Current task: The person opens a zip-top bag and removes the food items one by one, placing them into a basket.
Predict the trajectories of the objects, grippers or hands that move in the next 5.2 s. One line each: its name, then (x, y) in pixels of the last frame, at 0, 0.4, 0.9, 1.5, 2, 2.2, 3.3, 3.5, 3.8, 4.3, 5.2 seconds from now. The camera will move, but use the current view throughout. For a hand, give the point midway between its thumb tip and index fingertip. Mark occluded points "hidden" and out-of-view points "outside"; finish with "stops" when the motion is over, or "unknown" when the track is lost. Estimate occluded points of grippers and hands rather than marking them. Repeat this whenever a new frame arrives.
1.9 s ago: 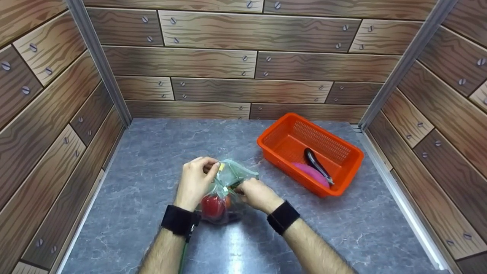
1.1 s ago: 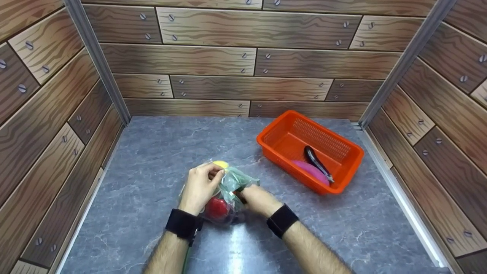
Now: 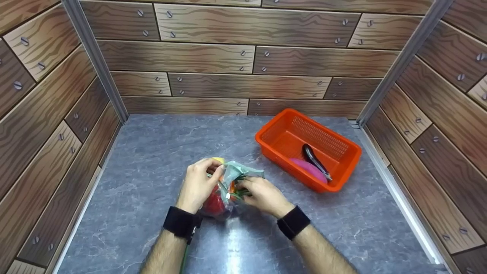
orange carrot with green top: (233, 188) (237, 186) (240, 184) (248, 176) (258, 168) (264, 165) (289, 153) (297, 148) (304, 144) (311, 144) (311, 156)
left hand: (232, 169) (232, 166) (230, 164) (228, 163) stops
right hand: (247, 195) (251, 188) (256, 183) (270, 175) (281, 168) (286, 165) (317, 153) (323, 151) (328, 148) (331, 147) (329, 156)

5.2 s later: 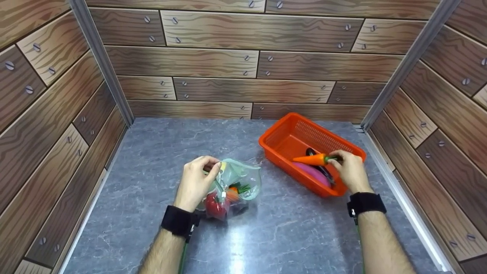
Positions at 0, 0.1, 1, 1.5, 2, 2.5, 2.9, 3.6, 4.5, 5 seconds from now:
right hand: (333, 161) (332, 161) (330, 172) (326, 175) (321, 164) (311, 159) (297, 162) (275, 173) (253, 187) (245, 193)

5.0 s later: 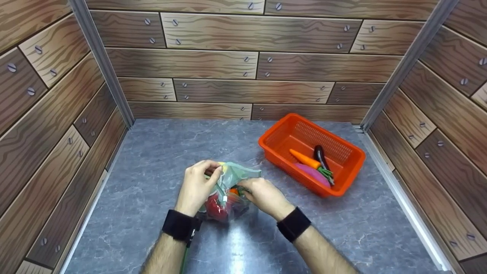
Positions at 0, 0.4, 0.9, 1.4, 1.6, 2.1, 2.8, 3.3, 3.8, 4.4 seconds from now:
orange carrot with green top: (234, 193) (233, 192) (236, 194) (238, 195) (238, 195) (240, 196) (242, 188) (248, 184) (257, 178) (273, 171)
left hand: (230, 170) (230, 172) (233, 176) (238, 179) (239, 180) (237, 178) (235, 175) stops
right hand: (246, 193) (245, 195) (249, 196) (252, 197) (252, 198) (252, 198) (256, 188) (267, 181) (280, 175) (296, 170)

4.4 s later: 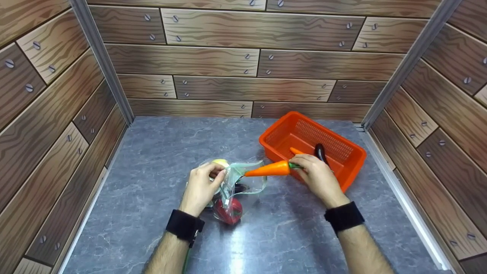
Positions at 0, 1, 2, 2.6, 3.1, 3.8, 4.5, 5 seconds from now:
orange carrot with green top: (274, 169) (304, 153) (304, 150) (294, 155) stops
right hand: (297, 169) (328, 157) (323, 155) (311, 160) (314, 160) (302, 154) (284, 165) (271, 181)

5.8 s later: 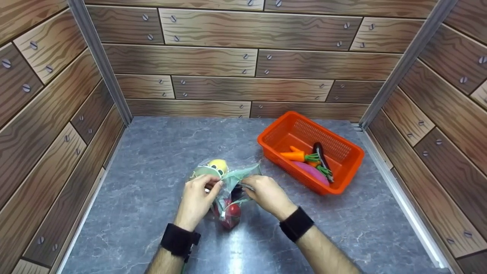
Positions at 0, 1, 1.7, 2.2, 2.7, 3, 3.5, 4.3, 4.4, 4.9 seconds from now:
dark purple eggplant: (236, 193) (237, 192) (238, 191) (239, 187) (242, 185) (245, 183) (251, 176) (280, 152) (284, 149) (300, 140)
right hand: (249, 189) (247, 195) (247, 193) (250, 191) (258, 189) (263, 187) (274, 175) (306, 157) (310, 154) (323, 145)

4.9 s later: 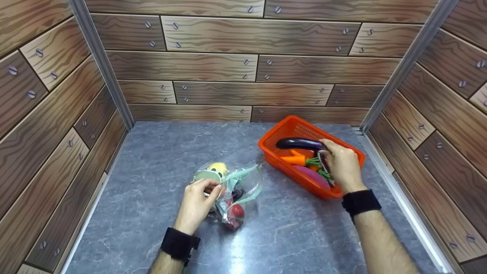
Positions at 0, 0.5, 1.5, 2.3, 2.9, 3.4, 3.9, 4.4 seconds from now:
dark purple eggplant: (301, 144) (312, 144) (322, 154) (300, 145) stops
left hand: (230, 188) (230, 188) (228, 189) (229, 188) (233, 183) (232, 177) (231, 179) (230, 182)
right hand: (324, 149) (334, 151) (341, 162) (338, 161) (318, 157) (290, 169) (265, 184) (250, 189)

